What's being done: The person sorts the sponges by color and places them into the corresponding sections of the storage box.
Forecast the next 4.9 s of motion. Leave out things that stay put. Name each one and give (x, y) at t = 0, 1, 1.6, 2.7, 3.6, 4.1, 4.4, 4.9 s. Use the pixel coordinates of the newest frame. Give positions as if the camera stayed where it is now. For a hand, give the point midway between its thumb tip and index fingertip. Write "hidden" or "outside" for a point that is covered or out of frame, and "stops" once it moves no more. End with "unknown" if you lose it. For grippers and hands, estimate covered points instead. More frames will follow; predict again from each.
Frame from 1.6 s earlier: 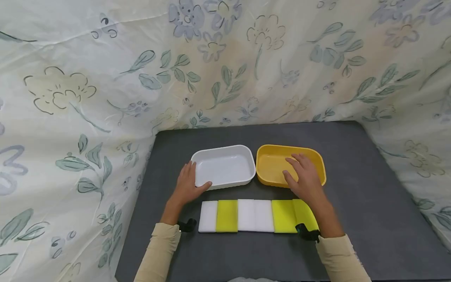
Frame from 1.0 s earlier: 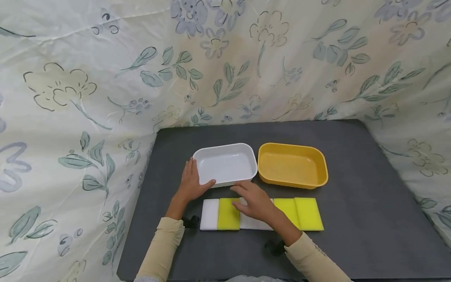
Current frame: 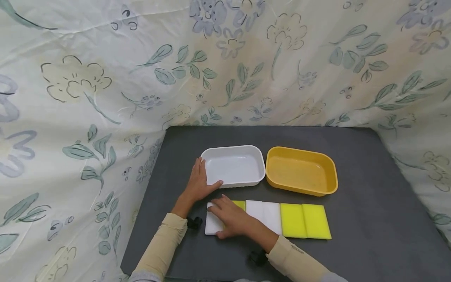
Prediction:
white sponge: (214, 219) (238, 176) (240, 170) (229, 169) (215, 171) stops
right hand: (212, 223) (237, 177) (239, 168) (230, 175) (219, 175) (217, 173) (222, 169) (240, 181)

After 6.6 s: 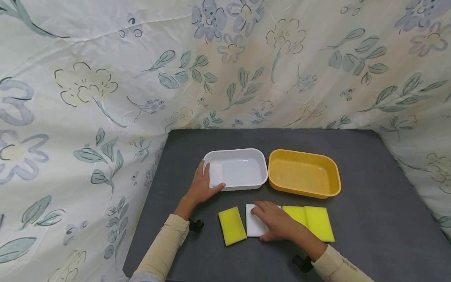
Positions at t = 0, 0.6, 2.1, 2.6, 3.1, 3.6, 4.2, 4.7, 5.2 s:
white sponge: (255, 221) (254, 218) (257, 173) (253, 168) (249, 168) (244, 173) (241, 173) (237, 173) (233, 173)
right hand: (256, 227) (255, 224) (260, 180) (256, 174) (252, 172) (246, 175) (243, 179) (239, 179) (235, 179)

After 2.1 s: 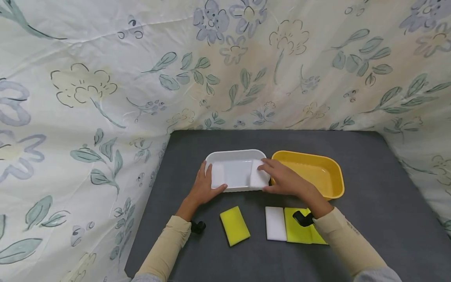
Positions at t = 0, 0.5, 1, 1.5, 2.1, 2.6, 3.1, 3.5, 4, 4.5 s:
white sponge: (259, 174) (255, 169) (252, 169) (247, 174) (244, 174) (239, 174) (235, 174) stops
right hand: (263, 181) (259, 175) (254, 173) (248, 177) (245, 180) (241, 180) (237, 180) (234, 180) (234, 181) (244, 178)

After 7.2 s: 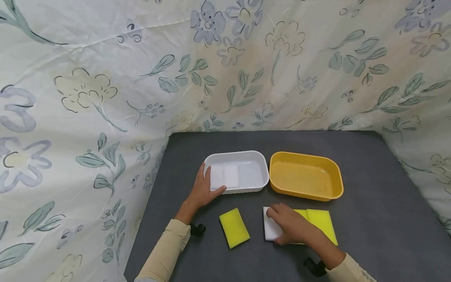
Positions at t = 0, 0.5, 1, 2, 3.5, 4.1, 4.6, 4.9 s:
white sponge: (273, 223) (270, 217) (265, 200) (253, 175) (248, 175) stops
right hand: (272, 230) (269, 223) (265, 206) (251, 180) (247, 180) (244, 179) stops

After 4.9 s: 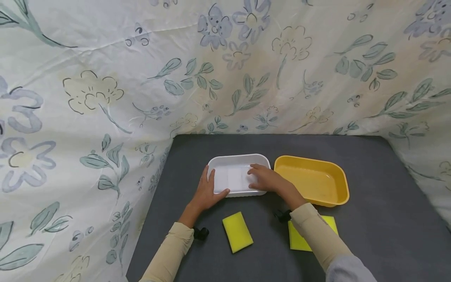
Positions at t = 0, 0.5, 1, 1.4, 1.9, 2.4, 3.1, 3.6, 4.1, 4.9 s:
yellow sponge: (237, 232) (237, 232) (237, 232) (237, 232) (237, 232) (237, 232) (241, 234) (245, 230) (263, 216) (281, 190)
left hand: (222, 180) (222, 181) (222, 181) (223, 181) (224, 182) (242, 206) (246, 235) (250, 231) (269, 219) (288, 192)
right hand: (250, 181) (276, 187) (325, 200) (341, 205) stops

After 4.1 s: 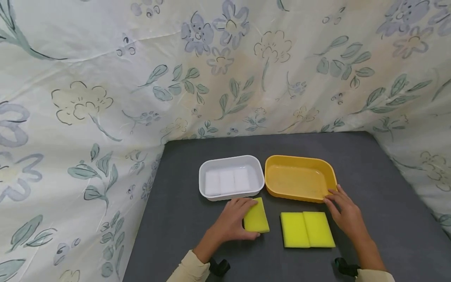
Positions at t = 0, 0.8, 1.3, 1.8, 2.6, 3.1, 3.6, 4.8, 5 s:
yellow sponge: (256, 216) (272, 189) (278, 181) (280, 181) stops
left hand: (260, 218) (278, 191) (284, 185) (287, 184) (284, 185) (284, 185) (291, 184) (301, 240) (300, 239)

